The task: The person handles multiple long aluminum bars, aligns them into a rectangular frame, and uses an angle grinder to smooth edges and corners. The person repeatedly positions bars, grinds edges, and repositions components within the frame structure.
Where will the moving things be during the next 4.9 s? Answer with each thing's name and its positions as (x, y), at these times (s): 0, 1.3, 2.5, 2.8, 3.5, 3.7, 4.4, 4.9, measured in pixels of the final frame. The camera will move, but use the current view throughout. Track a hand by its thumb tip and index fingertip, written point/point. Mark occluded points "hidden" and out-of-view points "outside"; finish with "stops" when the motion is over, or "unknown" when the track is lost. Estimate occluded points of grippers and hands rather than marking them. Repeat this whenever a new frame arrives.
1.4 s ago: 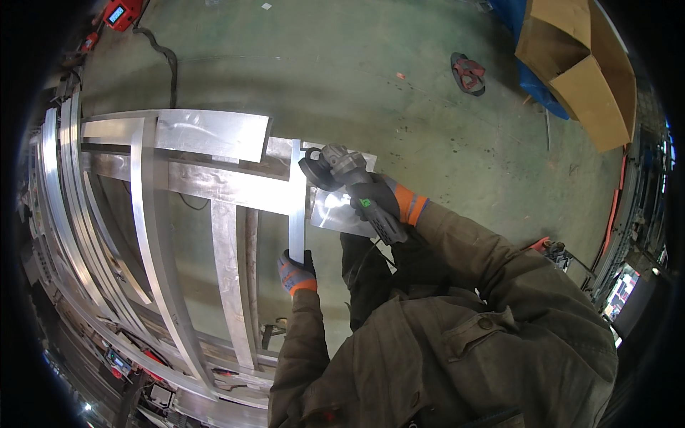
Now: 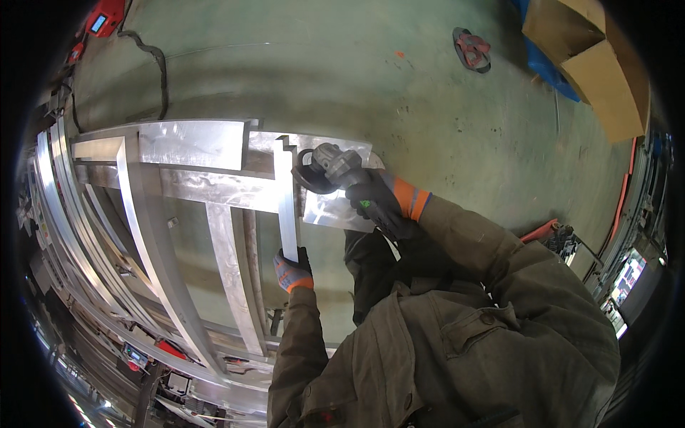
corded angle grinder: (355, 184) (343, 165) (346, 168) (353, 159) (426, 231) (413, 268) (334, 356) (296, 383)
long aluminum bar with notched ends: (288, 228) (289, 232) (289, 232) (291, 232) (305, 299) (306, 308) (305, 319) (309, 343)
left hand: (301, 248)/(287, 250) (302, 251)/(287, 252) (303, 251)/(287, 253) (304, 249)/(287, 250) (313, 319)/(290, 323) (315, 330)/(298, 329) (315, 356)/(321, 345) (309, 354)/(309, 344)
right hand: (347, 192)/(345, 191) (335, 170)/(338, 172) (338, 172)/(339, 175) (349, 163)/(346, 165) (428, 222)/(411, 223) (416, 261)/(401, 264) (327, 361)/(322, 353) (287, 388)/(289, 380)

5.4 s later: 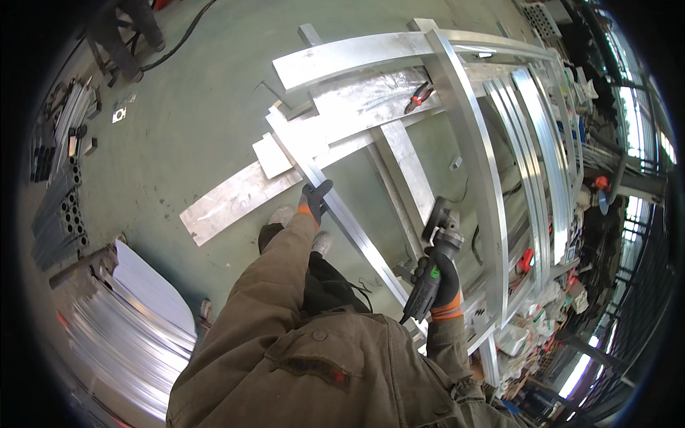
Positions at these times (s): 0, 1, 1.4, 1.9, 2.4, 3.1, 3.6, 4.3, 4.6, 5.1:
corded angle grinder: (435, 262) (326, 151) (320, 139) (319, 137) (325, 132) (322, 142) (318, 145) (316, 142) (340, 143) (379, 174)
long aluminum bar with notched ends: (345, 219) (347, 203) (348, 198) (352, 199) (345, 196) (349, 199) (353, 198) (354, 201) (349, 207) (338, 228)
left hand: (330, 184)/(318, 183) (361, 210)/(337, 212) (365, 208)/(339, 217) (371, 209)/(341, 210) (362, 206)/(335, 212) (367, 208)/(340, 215) (370, 208)/(339, 214) (371, 209)/(345, 215) (363, 214)/(339, 216) (334, 235)/(323, 232)
right hand: (441, 256)/(428, 249) (313, 161)/(335, 153) (305, 149)/(331, 141) (304, 143)/(329, 138) (310, 140)/(333, 132) (310, 156)/(333, 139) (307, 156)/(330, 141) (305, 154)/(328, 140) (325, 148)/(343, 149) (369, 167)/(371, 175)

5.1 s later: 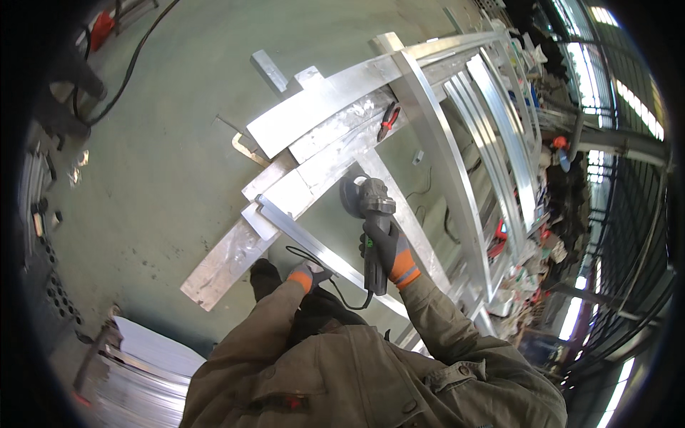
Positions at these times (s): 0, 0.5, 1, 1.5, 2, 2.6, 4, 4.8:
corded angle grinder: (376, 227) (393, 273) (397, 352) (407, 349) (376, 198) (366, 183) (432, 293) (434, 298)
long aluminum bar with notched ends: (334, 262) (359, 275) (402, 309) (386, 299) (369, 286) (375, 280) (403, 307) (475, 335)
left hand: (334, 272)/(321, 268) (356, 317)/(366, 292) (368, 328)/(388, 298) (353, 286)/(369, 262) (330, 273)/(341, 254) (333, 271)/(336, 264) (313, 266)/(321, 250) (428, 304)/(421, 298)
right hand: (367, 224)/(367, 226) (397, 269)/(385, 270) (407, 351)/(397, 348) (411, 344)/(405, 344) (368, 173)/(370, 177) (366, 157)/(365, 163) (435, 284)/(431, 291) (439, 293)/(432, 294)

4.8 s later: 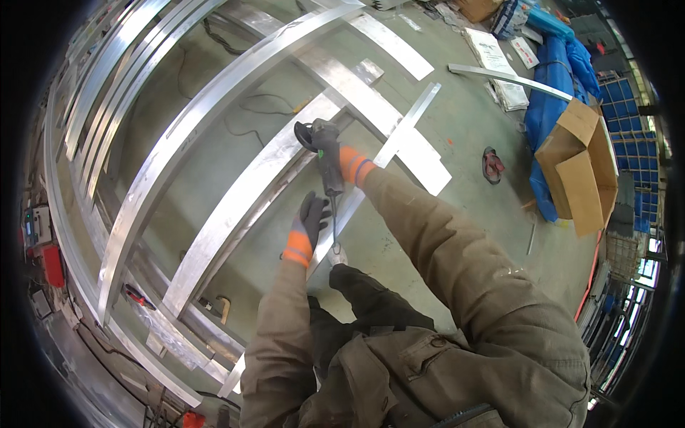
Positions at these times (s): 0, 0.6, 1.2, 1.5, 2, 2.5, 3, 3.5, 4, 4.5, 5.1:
corded angle grinder: (326, 153) (329, 153) (343, 124) (348, 119) (331, 132) (226, 256) (176, 305) (155, 300) (178, 268) (179, 287) (231, 323)
long aluminum bar with notched ends: (337, 223) (337, 223) (330, 215) (327, 216) (307, 247) (259, 303) (230, 342) (230, 340) (236, 336) (239, 335) (258, 348)
left hand: (315, 206)/(315, 197) (344, 190)/(333, 184) (320, 262)/(296, 240) (317, 268)/(289, 240) (289, 299)/(270, 279) (298, 301)/(269, 282) (258, 352)/(232, 342) (260, 350)/(239, 340) (261, 350)/(242, 339) (261, 350)/(242, 339) (260, 361)/(258, 357)
right hand: (315, 147)/(320, 155) (316, 147)/(321, 155) (330, 119)/(336, 125) (335, 110)/(342, 115) (302, 125)/(311, 127) (211, 266)/(221, 258) (166, 315)/(172, 306) (150, 309)/(159, 301) (168, 282)/(168, 270) (173, 294)/(182, 286) (229, 333)/(231, 320)

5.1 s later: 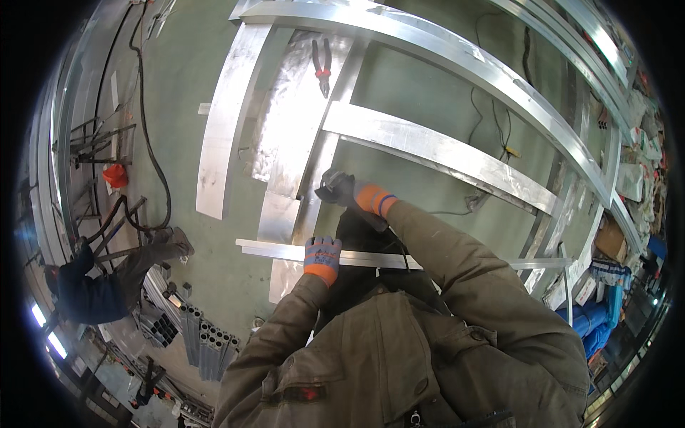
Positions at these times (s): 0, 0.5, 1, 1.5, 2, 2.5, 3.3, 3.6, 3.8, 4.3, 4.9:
corded angle grinder: (351, 198) (346, 217) (342, 212) (337, 246) (328, 284) (379, 199) (473, 221) (477, 235) (491, 233) (513, 222) (520, 215)
long aluminum bar with notched ends: (391, 261) (389, 269) (393, 269) (385, 297) (370, 303) (399, 270) (433, 245) (447, 249) (447, 249) (447, 249) (497, 243)
left hand: (333, 253)/(335, 247) (344, 263)/(345, 258) (345, 265)/(346, 258) (352, 297)/(352, 291) (349, 303)/(350, 298) (343, 267)/(341, 260) (386, 245)/(389, 218) (457, 284)/(470, 253) (470, 260)/(488, 240) (517, 246)/(520, 231) (498, 253)/(501, 226)
right hand: (341, 203)/(349, 193) (336, 227)/(341, 211) (326, 224)/(332, 218) (327, 257)/(330, 246) (329, 286)/(331, 283) (362, 204)/(370, 200) (478, 210)/(473, 215) (480, 224)/(475, 225) (503, 221)/(494, 220) (524, 203)/(513, 208) (540, 211)/(530, 212)

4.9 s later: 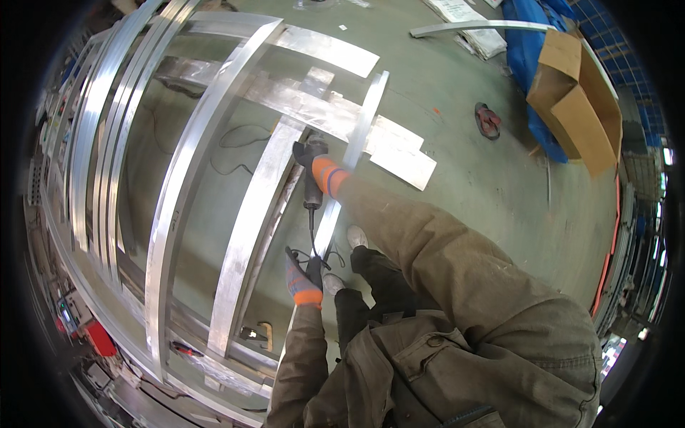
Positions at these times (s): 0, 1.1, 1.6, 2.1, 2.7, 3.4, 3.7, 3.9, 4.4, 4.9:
corded angle grinder: (312, 167) (390, 230) (359, 206) (324, 205) stops
long aluminum bar with notched ends: (325, 230) (319, 224) (328, 235) (361, 259) (394, 280) (321, 227) (319, 210) (334, 195) (444, 189) (388, 90)
left hand: (319, 256)/(290, 246) (317, 275)/(298, 267) (321, 282)/(299, 272) (325, 291)/(306, 279) (320, 294)/(305, 282) (319, 279)/(301, 272) (314, 275)/(298, 271) (321, 273)/(302, 264) (406, 225)/(405, 206) (374, 109)/(369, 82)
right hand: (296, 152)/(303, 159) (380, 228)/(386, 227) (350, 205)/(349, 211) (323, 220)/(332, 218) (326, 221)/(330, 213) (400, 250)/(404, 248) (421, 237)/(422, 234) (430, 230)/(434, 206) (526, 168)/(519, 131) (512, 113)/(499, 91)

